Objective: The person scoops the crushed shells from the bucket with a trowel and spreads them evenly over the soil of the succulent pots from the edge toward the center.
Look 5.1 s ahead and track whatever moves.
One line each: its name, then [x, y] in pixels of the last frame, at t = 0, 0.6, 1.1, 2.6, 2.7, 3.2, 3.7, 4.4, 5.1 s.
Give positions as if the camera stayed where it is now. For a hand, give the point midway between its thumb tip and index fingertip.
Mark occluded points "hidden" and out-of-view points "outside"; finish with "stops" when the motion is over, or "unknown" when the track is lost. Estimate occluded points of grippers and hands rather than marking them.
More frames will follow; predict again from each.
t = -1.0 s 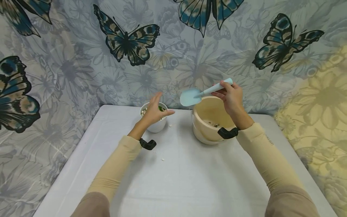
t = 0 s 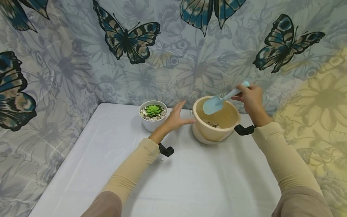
light blue trowel: [223, 99] [219, 109] [214, 112] [211, 115] [211, 115] [211, 115] [212, 114] [214, 114] [218, 111]
right hand: [242, 85] [226, 98] [220, 103] [217, 104] [216, 104] [218, 103] [221, 103] [227, 101] [237, 98]

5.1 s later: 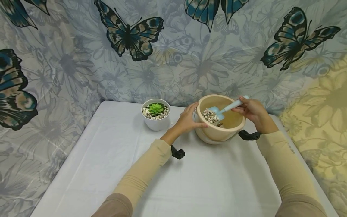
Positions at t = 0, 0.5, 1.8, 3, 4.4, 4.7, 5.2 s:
light blue trowel: [223, 110] [225, 110] [227, 108] [228, 105] [212, 98] [209, 97] [202, 97]
right hand: [244, 97] [247, 97] [250, 96] [252, 93] [237, 87] [234, 87] [226, 85]

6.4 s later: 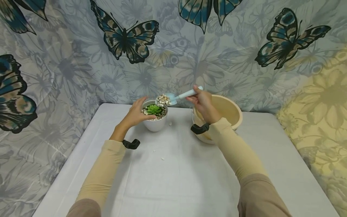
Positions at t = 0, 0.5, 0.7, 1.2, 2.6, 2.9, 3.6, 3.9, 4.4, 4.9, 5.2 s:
light blue trowel: [177, 98] [171, 97] [170, 95] [167, 96] [163, 100] stops
left hand: [156, 106] [152, 107] [151, 107] [152, 110] stops
right hand: [198, 86] [191, 85] [190, 84] [186, 84] [179, 87] [177, 87] [174, 88] stops

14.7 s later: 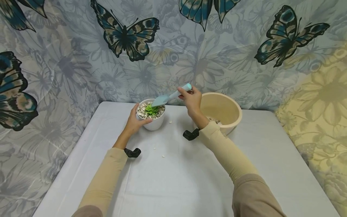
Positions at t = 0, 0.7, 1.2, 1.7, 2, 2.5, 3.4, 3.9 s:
light blue trowel: [169, 97] [179, 97] [188, 96] [200, 95] [207, 94] [218, 94] [216, 102] [213, 108]
right hand: [184, 87] [196, 86] [207, 84] [221, 84] [228, 82] [239, 81] [232, 90] [225, 96]

